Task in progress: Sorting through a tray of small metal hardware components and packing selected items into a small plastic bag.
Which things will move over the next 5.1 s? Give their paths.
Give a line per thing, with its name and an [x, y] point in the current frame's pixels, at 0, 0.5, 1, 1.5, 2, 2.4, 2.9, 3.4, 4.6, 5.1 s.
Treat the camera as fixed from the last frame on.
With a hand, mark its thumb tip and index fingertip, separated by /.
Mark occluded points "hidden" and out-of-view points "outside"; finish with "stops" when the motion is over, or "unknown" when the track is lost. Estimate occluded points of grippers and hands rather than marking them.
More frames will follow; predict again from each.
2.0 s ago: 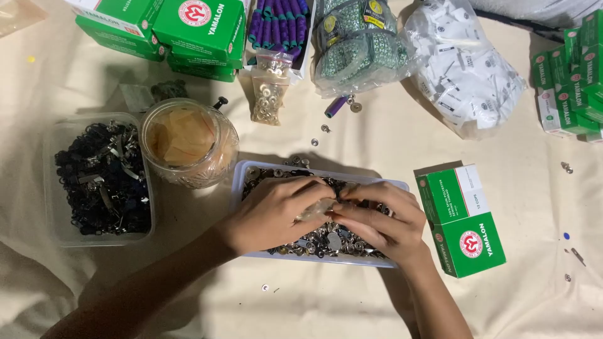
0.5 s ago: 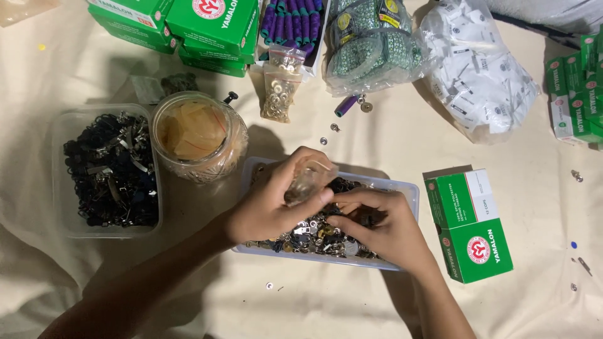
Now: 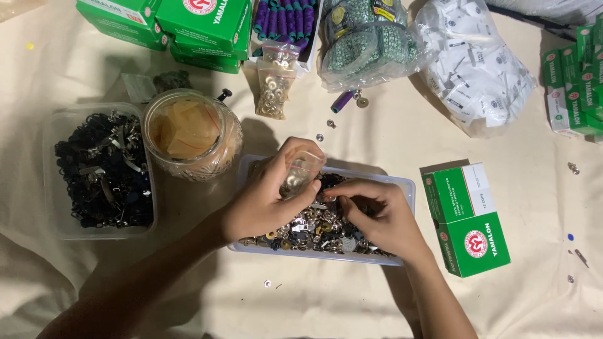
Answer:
small clear zip bag of metal snaps: [301, 173] [304, 178] [306, 182] [309, 187] [317, 191] [318, 188] [290, 163] [291, 163] [289, 184] [288, 184]
small silver snap fastener: hidden hidden hidden [335, 192] [357, 182] hidden hidden hidden hidden hidden
left hand: [317, 182]/[324, 153] [337, 335]/[340, 266] unknown
right hand: [343, 205]/[328, 192] [338, 201]/[325, 199] [340, 222]/[340, 200] [337, 200]/[334, 193] [357, 187]/[354, 179] [358, 196]/[352, 182] [309, 219]/[305, 206] [310, 206]/[307, 190] [332, 195]/[328, 184] [318, 210]/[318, 195]

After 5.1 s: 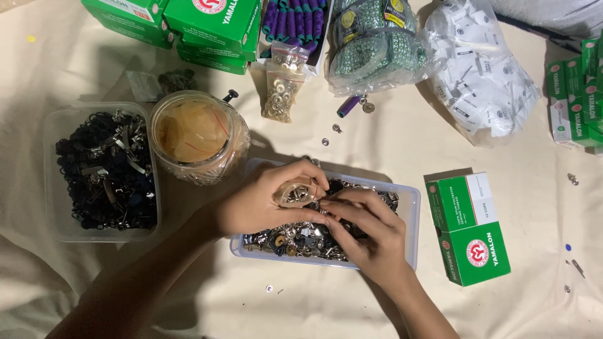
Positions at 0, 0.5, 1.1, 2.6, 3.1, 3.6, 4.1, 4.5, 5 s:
small clear zip bag of metal snaps: [296, 193] [309, 206] [303, 193] [295, 196] [297, 200] [301, 206] [279, 172] [286, 166] [274, 166]
small silver snap fastener: [322, 209] [339, 212] hidden hidden hidden hidden hidden hidden hidden
left hand: [321, 223]/[325, 189] [325, 228]/[336, 197] [318, 204]/[333, 187] [315, 217]/[331, 184] [317, 210]/[328, 189] [322, 221]/[337, 191] [283, 168]/[304, 145] [290, 167]/[303, 135] [275, 155]/[298, 131]
right hand: [326, 220]/[326, 205] [343, 217]/[342, 207] [343, 217]/[341, 206] [330, 205]/[326, 196] [330, 210]/[331, 205] [336, 212]/[332, 199] [304, 213]/[298, 194] [302, 215]/[302, 205] [287, 235]/[283, 210]

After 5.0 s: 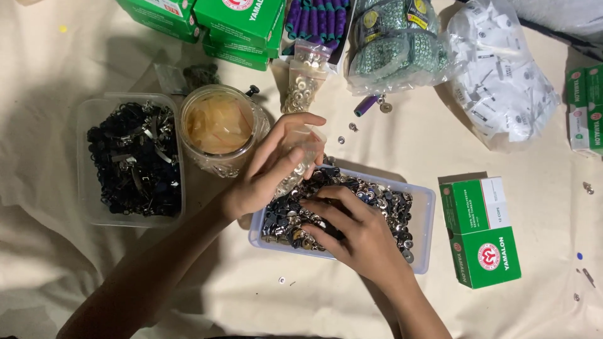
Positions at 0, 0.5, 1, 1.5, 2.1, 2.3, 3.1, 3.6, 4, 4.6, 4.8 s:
small clear zip bag of metal snaps: [299, 160] [318, 174] [304, 167] [307, 161] [304, 163] [307, 162] [299, 157] [301, 155] [301, 157] [303, 163] [314, 161]
left hand: [302, 150]/[322, 127] [328, 195]/[336, 143] [319, 176]/[310, 152] [315, 167]/[329, 153] [306, 151]/[320, 158] [308, 155]/[323, 157] [296, 152]/[319, 141] [305, 159]/[324, 146] [304, 159]/[323, 145] [292, 149]/[330, 144] [306, 155]/[334, 140]
right hand: [306, 227]/[303, 204] [326, 208]/[325, 200] [301, 226]/[297, 199] [328, 220]/[324, 207] [298, 232]/[297, 215] [329, 220]/[325, 208] [321, 231]/[315, 210] [318, 229]/[311, 214] [316, 226]/[313, 217] [300, 250]/[286, 244] [299, 246]/[297, 242]

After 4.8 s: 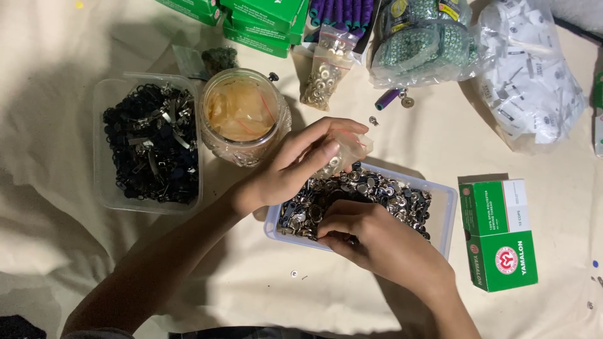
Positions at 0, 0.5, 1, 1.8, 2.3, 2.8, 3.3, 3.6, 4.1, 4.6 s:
small clear zip bag of metal snaps: [341, 153] [349, 152] [329, 170] [330, 173] [340, 171] [342, 181] [325, 161] [323, 145] [320, 155] [329, 161]
left hand: [335, 145]/[363, 131] [343, 157]/[368, 130] [351, 188]/[372, 152] [359, 188]/[367, 176] [361, 190]/[374, 166] [360, 204]/[361, 175] [333, 135]/[351, 154] [345, 154]/[354, 142] [339, 152]/[358, 152] [340, 145]/[359, 149]
right hand: [319, 241]/[315, 237] [319, 243]/[313, 237] [380, 183]/[377, 177] [366, 181]/[359, 169] [384, 177]/[379, 171] [384, 201]/[381, 184] [310, 219]/[314, 202] [341, 197]/[339, 189] [313, 230]/[313, 217] [332, 221]/[326, 213]

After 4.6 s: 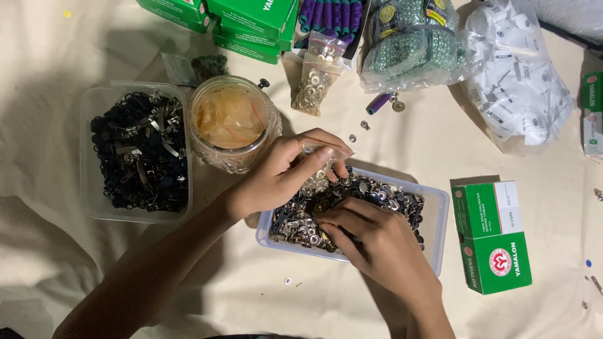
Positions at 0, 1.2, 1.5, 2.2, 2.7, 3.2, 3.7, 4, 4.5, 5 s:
small clear zip bag of metal snaps: [320, 167] [317, 188] [315, 173] [326, 170] [334, 202] [336, 212] [331, 195] [341, 203] [344, 211] [347, 211]
thin metal pin: hidden [379, 193] [456, 252] hidden hidden hidden hidden hidden hidden hidden
small silver snap fastener: hidden hidden hidden hidden hidden hidden [366, 216] [378, 209] [368, 222] [368, 220]
left hand: [331, 151]/[351, 155] [340, 208]/[358, 187] [318, 164]/[351, 170] [338, 171]/[342, 163] [357, 219]/[358, 206] [345, 218]/[363, 205] [362, 221]/[364, 192] [362, 224]/[374, 195] [363, 235]/[369, 207] [361, 236]/[372, 201]
right hand: [325, 227]/[319, 219] [388, 193]/[381, 191] [451, 245]/[450, 238] [390, 216]/[383, 213] [395, 222]/[382, 209] [398, 220]/[390, 207] [363, 220]/[366, 213] [386, 216]/[386, 213] [376, 230]/[382, 223] [385, 235]/[381, 233]

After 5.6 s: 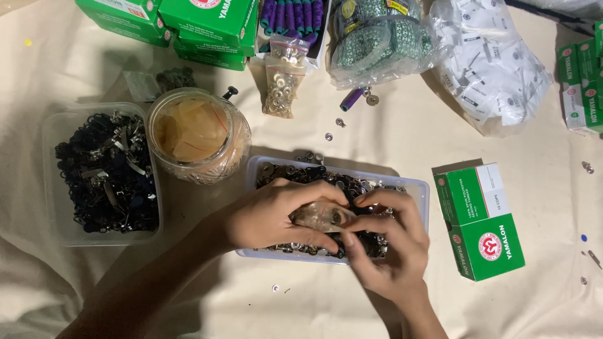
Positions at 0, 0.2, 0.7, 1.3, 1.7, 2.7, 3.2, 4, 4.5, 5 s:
small clear zip bag of metal snaps: [323, 216] [323, 217] [315, 220] [306, 186] [294, 172] [285, 167] [276, 176] [293, 170] [312, 195] [307, 195]
left hand: [331, 251]/[342, 205] [334, 236]/[343, 210] [331, 241]/[342, 208] [324, 201]/[332, 180] [311, 178]/[323, 179] [311, 177]/[303, 167] [297, 167]/[300, 156] [311, 172]/[314, 165] [314, 205]/[312, 185] [310, 205]/[297, 183]
right hand: [346, 230]/[347, 222] [352, 226]/[346, 217] [354, 226]/[348, 216] [381, 200]/[372, 199] [356, 211]/[348, 192] [362, 212]/[354, 187] [283, 243]/[292, 197] [336, 240]/[324, 217] [339, 247]/[342, 230] [334, 233]/[332, 229]

